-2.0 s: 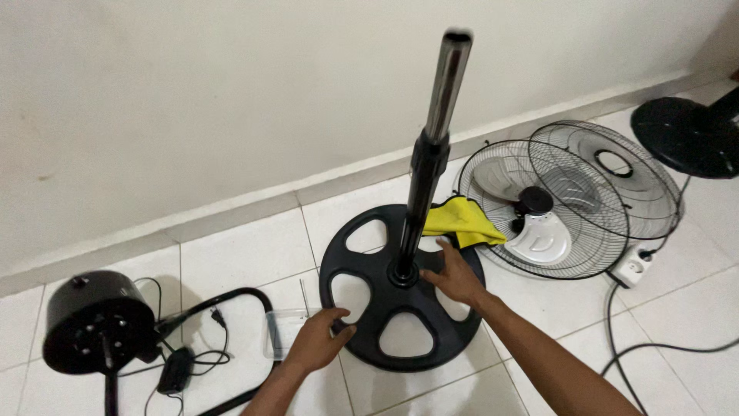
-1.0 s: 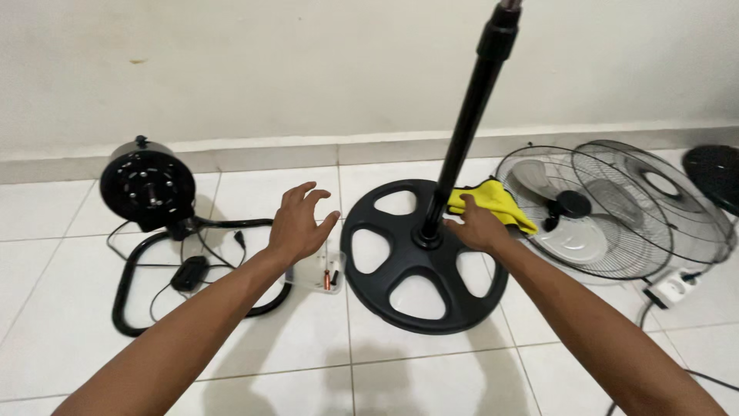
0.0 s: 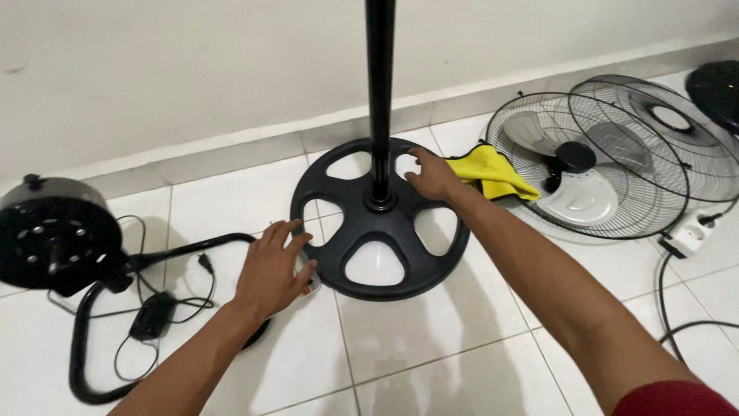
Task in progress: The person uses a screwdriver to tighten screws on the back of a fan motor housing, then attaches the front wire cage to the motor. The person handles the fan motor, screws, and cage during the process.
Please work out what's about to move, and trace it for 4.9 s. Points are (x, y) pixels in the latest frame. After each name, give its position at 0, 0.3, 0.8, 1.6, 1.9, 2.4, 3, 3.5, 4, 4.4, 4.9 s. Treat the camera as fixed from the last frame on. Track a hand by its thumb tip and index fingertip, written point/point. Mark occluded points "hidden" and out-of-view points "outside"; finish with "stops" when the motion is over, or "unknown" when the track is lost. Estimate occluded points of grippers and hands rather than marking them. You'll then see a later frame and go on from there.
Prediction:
silver three-blade fan propeller: (575, 157) (575, 157) (580, 146) (579, 144) (577, 143) (574, 145) (580, 131) (583, 141) (582, 161) stops
left hand: (313, 265)/(308, 237) (335, 262)/(331, 234) (362, 261)/(359, 238) (364, 256)/(356, 239) (374, 248)/(366, 234) (380, 258)/(373, 244) (361, 264)/(356, 244) (354, 261)/(344, 245) (320, 266)/(318, 243) (267, 280)/(263, 259) (251, 293)/(248, 273)
right hand: (410, 176)/(415, 154) (513, 184)/(532, 166) (580, 208)/(624, 200) (570, 201)/(611, 191) (592, 195)/(616, 201) (574, 182)/(570, 188) (608, 162)/(609, 160) (612, 174)/(608, 176) (519, 194)/(526, 178) (425, 226)/(421, 205) (445, 237)/(442, 221)

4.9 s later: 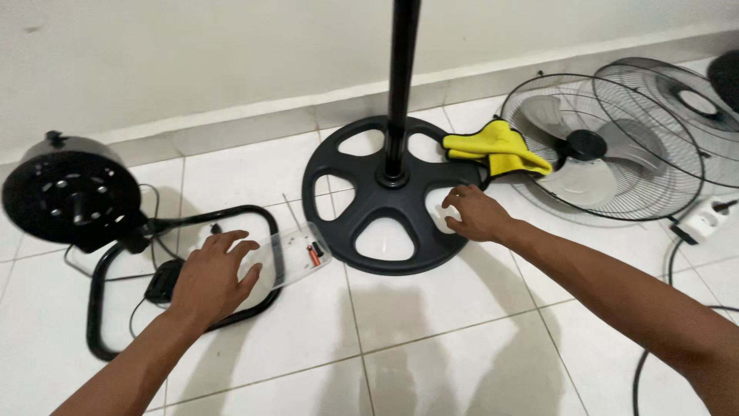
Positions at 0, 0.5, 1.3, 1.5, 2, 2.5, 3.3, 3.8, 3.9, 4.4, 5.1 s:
silver three-blade fan propeller: (585, 146) (585, 146) (592, 114) (596, 111) (590, 140) (587, 127) stops
black wire fan cage with open center ring: (681, 116) (681, 116) (681, 116) (681, 116) (681, 116) (681, 116) outside outside (664, 14) (366, 286) (488, 261)
left hand: (255, 268)/(252, 249) (338, 235)/(338, 213) (386, 207)/(385, 185) (385, 207)/(384, 185) (360, 214)/(357, 194) (507, 144)/(504, 131) (516, 135)/(518, 120) (508, 166)/(438, 56) (436, 145)/(393, 92) (165, 311)/(202, 311) (377, 269)/(390, 279)
right hand: (448, 222)/(445, 206) (551, 194)/(564, 179) (607, 159)/(620, 153) (632, 139)/(634, 135) (594, 193)/(615, 182) (669, 146)/(661, 156) (732, 64)/(725, 52) outside outside (501, 223)/(524, 150) (556, 226)/(570, 186)

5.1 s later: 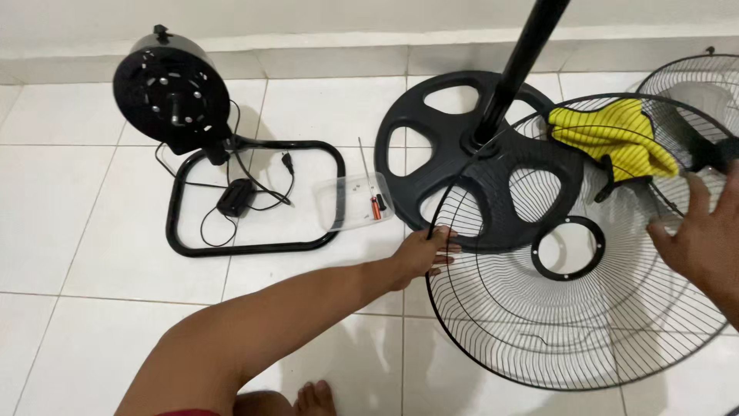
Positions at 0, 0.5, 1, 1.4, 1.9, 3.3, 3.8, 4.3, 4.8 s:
black wire fan cage with open center ring: (572, 245) (572, 250) (521, 278) stops
small clear plastic container: (353, 201) (353, 201) (337, 209) (320, 206) (326, 204) (351, 201) stops
orange-handled screwdriver: (373, 196) (373, 196) (373, 196) (373, 196) (373, 196) (401, 151) (405, 159) (403, 161) (394, 166)
short black bolt: (381, 201) (381, 201) (381, 201) (381, 201) (381, 201) (381, 201) (381, 201) (370, 204) (351, 181)
left hand: (446, 227)/(456, 241) (437, 228)/(420, 225) (333, 234)/(325, 225) (297, 216)/(303, 212) (292, 194)/(297, 192) (342, 198)/(345, 199) (356, 211)/(354, 210) (359, 204)/(368, 201) (351, 180)/(342, 182)
right hand: (661, 227)/(699, 184) (631, 226)/(667, 186) (573, 241)/(590, 206) (481, 219)/(491, 195) (391, 195)/(397, 182) (407, 156)/(412, 167) (403, 163)/(409, 170) (400, 166)/(404, 171) (392, 172)/(397, 176)

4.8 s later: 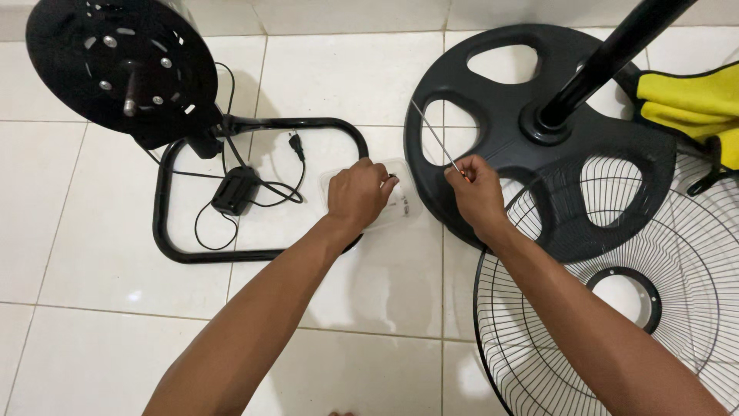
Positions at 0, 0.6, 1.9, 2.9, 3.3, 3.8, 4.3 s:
orange-handled screwdriver: (454, 165) (447, 165) (442, 159) (289, 88) (253, 94) (285, 73) (267, 94)
black fan motor on tubular frame: (122, 64) (122, 64) (122, 64) (122, 64) (122, 64) (142, 64) (147, 86)
small silver screw: hidden hidden (365, 173) (250, 126) (217, 125) (244, 96) (227, 123)
left hand: (395, 182)/(383, 182) (383, 178)/(371, 179) (375, 174)/(371, 173) (241, 128)/(253, 124) (191, 189)/(202, 199) (71, 94)/(39, 75) (70, 126)/(20, 97)
right hand: (447, 171)/(452, 175) (442, 173)/(449, 178) (426, 166)/(434, 178) (248, 129)/(257, 136) (216, 126)/(227, 129) (245, 97)/(254, 98) (225, 128)/(234, 127)

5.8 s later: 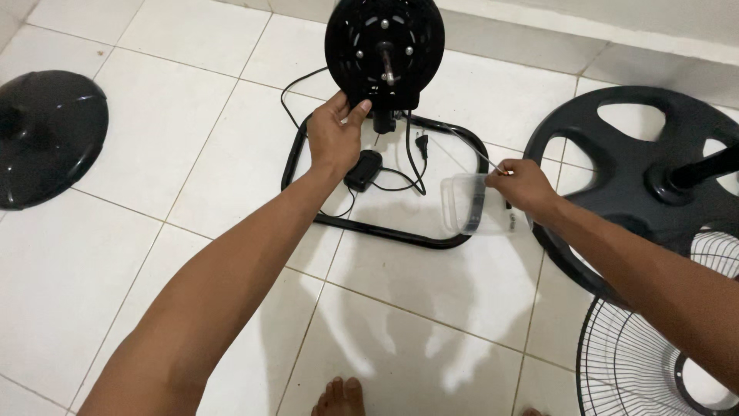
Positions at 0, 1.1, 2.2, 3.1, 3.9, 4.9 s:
orange-handled screwdriver: (494, 166) (443, 89) (446, 90) (446, 99) (570, 175) (550, 185)
left hand: (369, 104)/(366, 94) (370, 106)/(361, 92) (365, 104)/(370, 93) (364, 106)/(355, 93) (479, 218)/(477, 206) (523, 205)/(522, 208)
right hand: (486, 180)/(492, 188) (415, 100)/(417, 113) (416, 104)/(417, 116) (415, 104)/(410, 115) (561, 185)/(560, 192) (536, 204)/(539, 206)

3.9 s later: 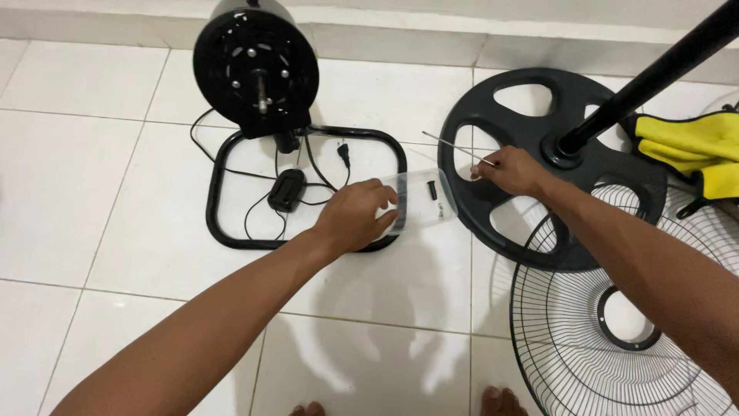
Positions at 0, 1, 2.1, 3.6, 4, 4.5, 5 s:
orange-handled screwdriver: (479, 158) (468, 170) (428, 154) (360, 144) (375, 96) (352, 112) (345, 111)
black fan motor on tubular frame: (255, 67) (255, 67) (255, 67) (255, 67) (255, 67) (266, 57) (267, 55)
small silver screw: hidden hidden (315, 151) (332, 156) (341, 99) (320, 118) (314, 111)
left hand: (396, 215)/(392, 203) (447, 193)/(448, 196) (312, 154)/(317, 147) (328, 152)/(339, 168) (280, 127)/(217, 96) (293, 124)/(180, 17) (288, 120)/(197, 23)
right hand: (473, 169)/(475, 175) (459, 190)/(462, 191) (436, 169)/(425, 167) (333, 160)/(338, 160) (342, 103)/(344, 103) (321, 119)/(322, 117) (313, 113)/(315, 112)

